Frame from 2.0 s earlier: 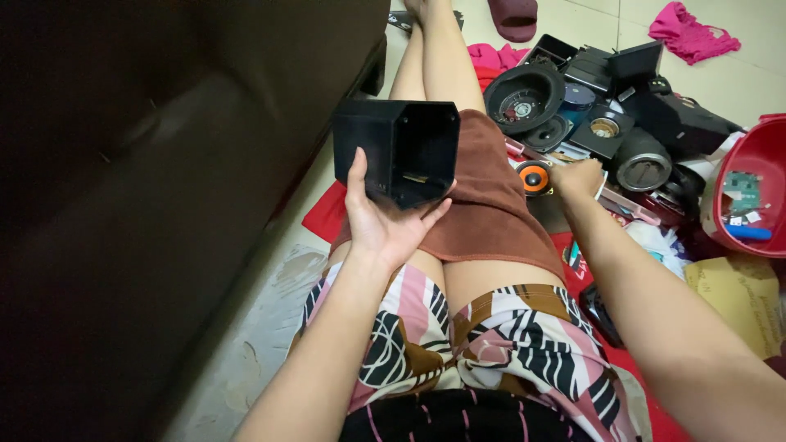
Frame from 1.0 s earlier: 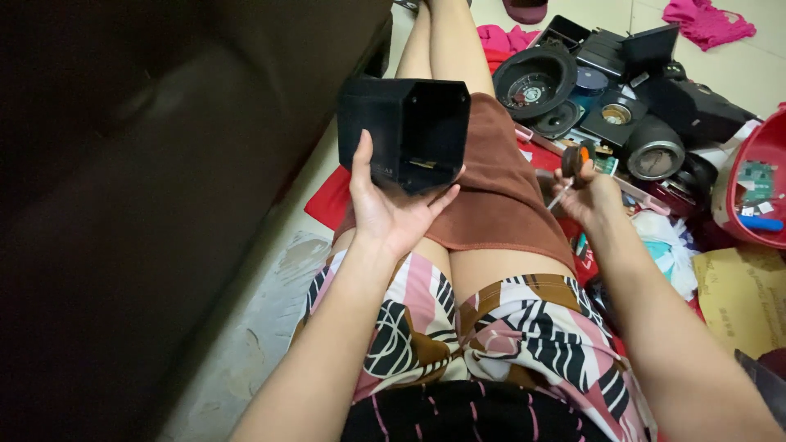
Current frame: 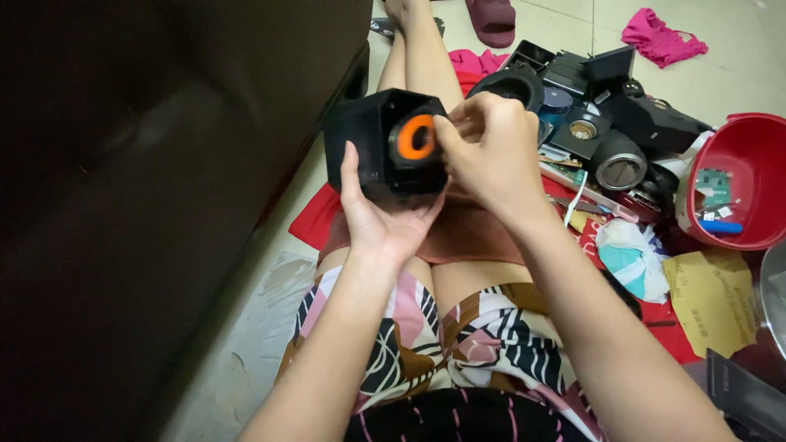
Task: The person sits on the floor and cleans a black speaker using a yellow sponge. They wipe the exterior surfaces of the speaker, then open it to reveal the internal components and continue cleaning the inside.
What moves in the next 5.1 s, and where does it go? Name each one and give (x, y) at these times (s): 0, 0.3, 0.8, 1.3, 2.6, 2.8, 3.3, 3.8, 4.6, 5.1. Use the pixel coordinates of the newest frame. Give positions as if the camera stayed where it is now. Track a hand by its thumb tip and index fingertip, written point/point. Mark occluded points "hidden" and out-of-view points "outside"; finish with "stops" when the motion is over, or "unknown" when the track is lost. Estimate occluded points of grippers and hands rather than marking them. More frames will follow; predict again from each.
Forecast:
black speaker housing: (383, 147) (415, 144) (455, 179) (459, 182) (427, 179) (428, 176) (429, 170) (426, 174) (427, 178) (436, 182)
orange speaker driver: (418, 138) (416, 163) (439, 197) (441, 199) (428, 190) (427, 185) (414, 178) (422, 181) (431, 178) (434, 182)
black plastic speaker front frame: (621, 292) (621, 292) (592, 300) (595, 217) (450, 188) (449, 181) (444, 174) (451, 179) (456, 184) (464, 182)
thin black ring: hidden hidden hidden hidden hidden hidden hidden hidden (526, 144) (469, 174)
left hand: (346, 135)/(401, 149) (362, 128)/(432, 152) (393, 154)/(452, 191) (398, 154)/(457, 191) (385, 165)/(444, 186) (383, 161)/(448, 189) (364, 158)/(434, 181) (377, 157)/(444, 180) (394, 178)/(445, 183) (395, 167)/(451, 195)
right hand: (431, 125)/(448, 119) (510, 149)/(501, 151) (584, 338)/(614, 286) (557, 262)/(619, 183) (462, 156)/(496, 128) (513, 165)/(523, 159) (496, 193)/(488, 209) (506, 174)/(511, 174) (566, 139)/(581, 141) (515, 154)/(527, 148)

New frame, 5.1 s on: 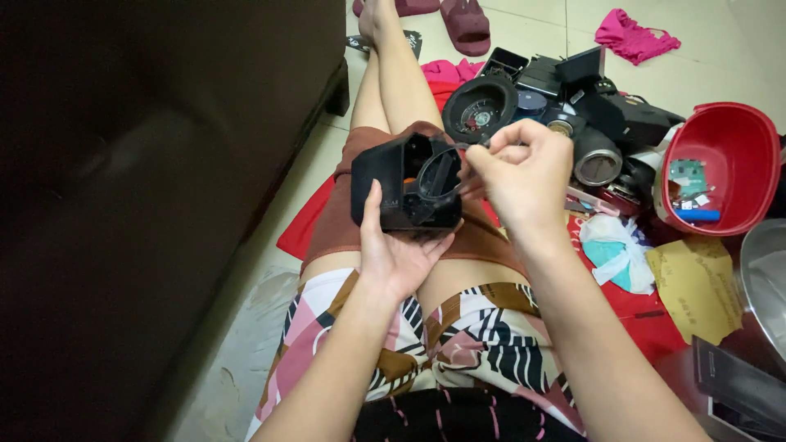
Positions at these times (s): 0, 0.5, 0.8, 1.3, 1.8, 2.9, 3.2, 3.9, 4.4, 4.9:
black speaker housing: (405, 183) (404, 182) (404, 184) (473, 173) (661, 263) (702, 289) (702, 289) (702, 289) hidden hidden
orange speaker driver: (411, 184) (414, 187) (414, 186) (469, 178) hidden hidden hidden hidden hidden hidden
black plastic speaker front frame: (432, 182) (431, 183) (428, 193) (506, 177) (678, 258) (728, 303) (728, 303) hidden hidden hidden
thin black ring: (442, 174) (429, 192) (424, 203) (487, 191) hidden hidden hidden hidden hidden hidden
brown towel: (436, 236) (436, 236) (436, 236) (436, 236) (436, 236) (436, 236) (425, 212) (582, 208) (769, 254) (769, 254)
left hand: (370, 171)/(430, 196) (369, 170)/(430, 195) (371, 172)/(431, 196) (429, 143)/(494, 203) (521, 266)/(518, 228) (360, 219)/(364, 206) (321, 237)/(312, 247) (487, 214)/(482, 172) (486, 184)/(486, 194) (475, 196)/(467, 207)
right hand: (485, 152)/(496, 146) (460, 171)/(463, 172) (431, 158)/(446, 157) (510, 184)/(497, 176) (702, 288)/(694, 299) (474, 294)/(478, 223) (467, 265)/(456, 250) (466, 193)/(484, 177) (534, 199)/(549, 174) (502, 232)/(523, 228)

